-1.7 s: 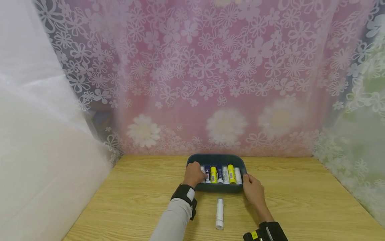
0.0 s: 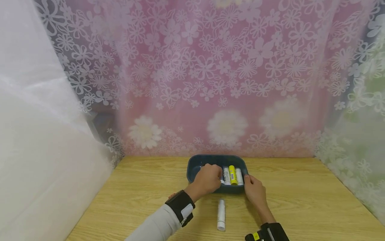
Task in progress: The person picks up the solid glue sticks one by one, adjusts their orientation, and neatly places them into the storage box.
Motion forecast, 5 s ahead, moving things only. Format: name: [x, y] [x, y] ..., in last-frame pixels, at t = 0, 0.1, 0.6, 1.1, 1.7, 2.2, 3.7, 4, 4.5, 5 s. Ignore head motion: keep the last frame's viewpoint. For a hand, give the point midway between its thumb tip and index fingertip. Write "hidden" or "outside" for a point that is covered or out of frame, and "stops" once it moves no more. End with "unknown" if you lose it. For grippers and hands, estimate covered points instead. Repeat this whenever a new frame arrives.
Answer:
white glue stick: [221, 215] [221, 215] [221, 215] [222, 215] [218, 212] [218, 213] [220, 206] [221, 202] [218, 182] [211, 163]
left hand: [221, 179] [222, 183] [227, 205] [226, 211] [223, 210] [223, 209] [224, 204] [225, 201] [221, 183] [216, 165]

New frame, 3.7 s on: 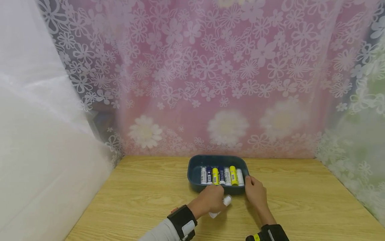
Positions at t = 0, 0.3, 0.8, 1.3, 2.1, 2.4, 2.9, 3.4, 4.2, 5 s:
white glue stick: [220, 207] [222, 202] [219, 183] [212, 163] [199, 161] [196, 164] [197, 167] [200, 172] [200, 174] hidden
left hand: [225, 205] [226, 202] [222, 184] [217, 166] [203, 159] [201, 162] [200, 164] [203, 171] stops

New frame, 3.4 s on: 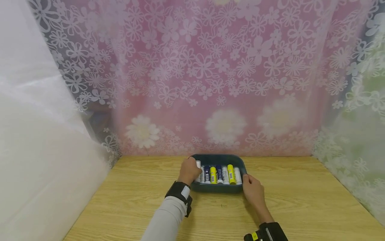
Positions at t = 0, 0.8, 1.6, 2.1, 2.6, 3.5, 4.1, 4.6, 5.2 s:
left hand: [201, 170] [201, 171] [201, 172] [200, 172] [201, 172] [196, 163] [190, 170] stops

